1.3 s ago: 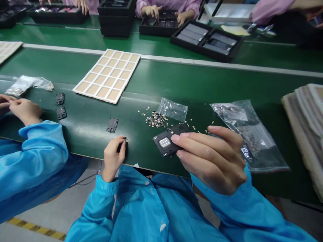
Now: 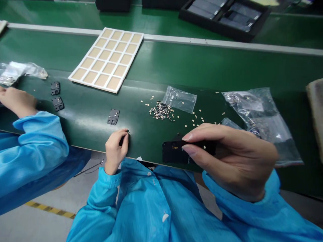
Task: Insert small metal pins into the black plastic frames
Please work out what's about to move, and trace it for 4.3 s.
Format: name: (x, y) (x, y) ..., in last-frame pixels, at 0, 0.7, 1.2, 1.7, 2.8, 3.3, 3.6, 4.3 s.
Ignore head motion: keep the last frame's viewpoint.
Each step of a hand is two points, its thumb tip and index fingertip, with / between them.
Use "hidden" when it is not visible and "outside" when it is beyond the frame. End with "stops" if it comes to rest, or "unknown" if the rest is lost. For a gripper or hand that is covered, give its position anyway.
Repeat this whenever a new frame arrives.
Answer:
black plastic frame: (183, 151) (175, 149) (180, 154) (180, 156) (179, 161) (152, 132) (140, 127) (140, 127)
small metal pin: (129, 132) hidden hidden hidden hidden hidden hidden (143, 148)
left hand: (126, 135)/(129, 135) (161, 178)/(162, 180) (167, 176)/(165, 175) (167, 179)/(166, 178) (164, 179)/(168, 182) (144, 170)/(148, 172) (135, 159)/(138, 161) (141, 148)/(142, 152)
right hand: (182, 140)/(180, 146) (178, 138)/(174, 145) (179, 144)/(173, 153) (184, 148)/(178, 152) (180, 150)/(180, 156) (150, 128)/(146, 125) (150, 129)/(148, 120) (175, 148)/(169, 140)

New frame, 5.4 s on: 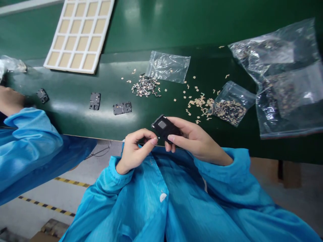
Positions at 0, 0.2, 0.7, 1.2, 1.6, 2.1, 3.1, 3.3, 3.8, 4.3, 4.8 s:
black plastic frame: (166, 129) (165, 129) (162, 120) (155, 122) (154, 126) (158, 128) (154, 127) (153, 127) (162, 126) (168, 140) (164, 132)
small metal pin: (158, 138) (159, 138) (146, 136) (144, 137) (147, 137) (152, 138) (148, 136) (147, 136) (149, 139) (158, 146) (158, 141)
left hand: (159, 138)/(155, 143) (160, 138)/(156, 143) (145, 136)/(145, 140) (142, 137)/(143, 142) (146, 138)/(146, 141) (151, 139)/(151, 142) (146, 137)/(147, 141) (146, 139)/(147, 141) (148, 141)/(149, 144) (157, 146)/(157, 149) (155, 142)/(156, 144)
right hand: (165, 138)/(155, 120) (164, 138)/(157, 120) (170, 124)/(167, 127) (168, 131)/(157, 129) (166, 135)/(154, 133) (163, 135)/(159, 130) (157, 132)/(155, 120) (156, 133)/(154, 121) (162, 128)/(164, 120) (169, 132)/(180, 144) (160, 134)/(154, 131)

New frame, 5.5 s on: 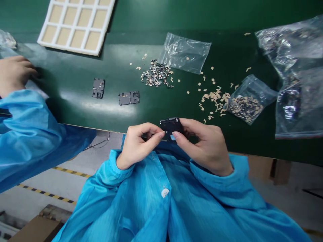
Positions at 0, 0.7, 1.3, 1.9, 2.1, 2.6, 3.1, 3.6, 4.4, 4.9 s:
black plastic frame: (172, 128) (172, 127) (173, 127) (173, 129) (174, 130) (173, 130) (176, 131) (178, 130) (172, 137) (175, 139)
left hand: (165, 133)/(161, 138) (167, 130)/(162, 136) (170, 130)/(163, 137) (166, 131)/(163, 136) (171, 133)/(166, 136) (173, 132)/(166, 140) (174, 132)/(167, 140) (168, 138)/(169, 124) (165, 133)/(169, 131) (165, 137)/(169, 136)
right hand: (174, 132)/(167, 124) (173, 133)/(166, 125) (173, 132)/(166, 124) (174, 135)/(167, 126) (171, 135)/(168, 127) (165, 131)/(167, 128) (171, 131)/(169, 129) (173, 130)/(169, 111) (185, 140)/(165, 127) (180, 146)/(170, 125)

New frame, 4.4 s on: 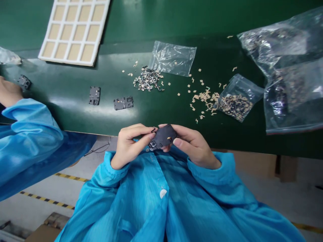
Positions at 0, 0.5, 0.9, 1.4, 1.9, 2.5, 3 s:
black plastic frame: (162, 138) (163, 141) (163, 142) (164, 142) (163, 140) (160, 139) (156, 138)
left hand: (155, 135)/(159, 132) (156, 139)/(160, 138) (156, 145)/(163, 142) (158, 151)/(165, 148) (158, 153)/(165, 150) (155, 152)/(161, 143) (153, 151)/(159, 145)
right hand: (172, 140)/(156, 130) (168, 147)/(160, 127) (168, 149)/(161, 126) (167, 149)/(159, 128) (166, 148)/(159, 128) (164, 148)/(158, 126) (160, 151)/(154, 128)

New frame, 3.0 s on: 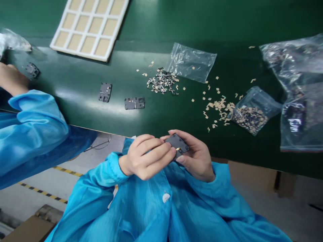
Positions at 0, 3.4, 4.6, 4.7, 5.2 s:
black plastic frame: (176, 145) (119, 85) stops
small metal pin: hidden hidden (160, 62) (180, 87) (194, 133)
left hand: (168, 157)/(173, 151) (142, 120)/(140, 123) (163, 67)/(162, 74) (173, 91)/(178, 90) (201, 146)/(197, 135)

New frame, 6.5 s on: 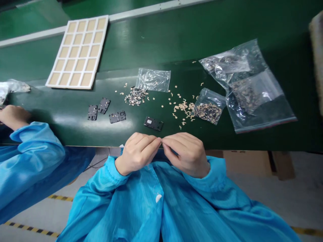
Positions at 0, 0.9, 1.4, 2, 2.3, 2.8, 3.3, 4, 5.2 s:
black plastic frame: (153, 124) (153, 124) (153, 124) (153, 124) (153, 124) (153, 124) (153, 124) (155, 128) (163, 138)
small metal pin: (161, 140) (178, 135) (166, 141) (162, 145) (161, 143) (164, 143) (151, 137) (142, 141) (160, 139)
left hand: (159, 144)/(163, 142) (177, 138)/(179, 134) (165, 142)/(166, 145) (163, 149)/(163, 150) (161, 146)/(164, 148) (163, 148)/(167, 148) (152, 143)/(155, 143) (142, 140)/(141, 142) (161, 139)/(156, 142)
right hand: (165, 141)/(160, 145) (180, 137)/(176, 141) (175, 139)/(170, 141) (166, 141)/(163, 145) (162, 143)/(160, 143) (168, 142)/(163, 145) (197, 100)/(191, 101) (160, 128)/(156, 127) (164, 132)/(160, 130)

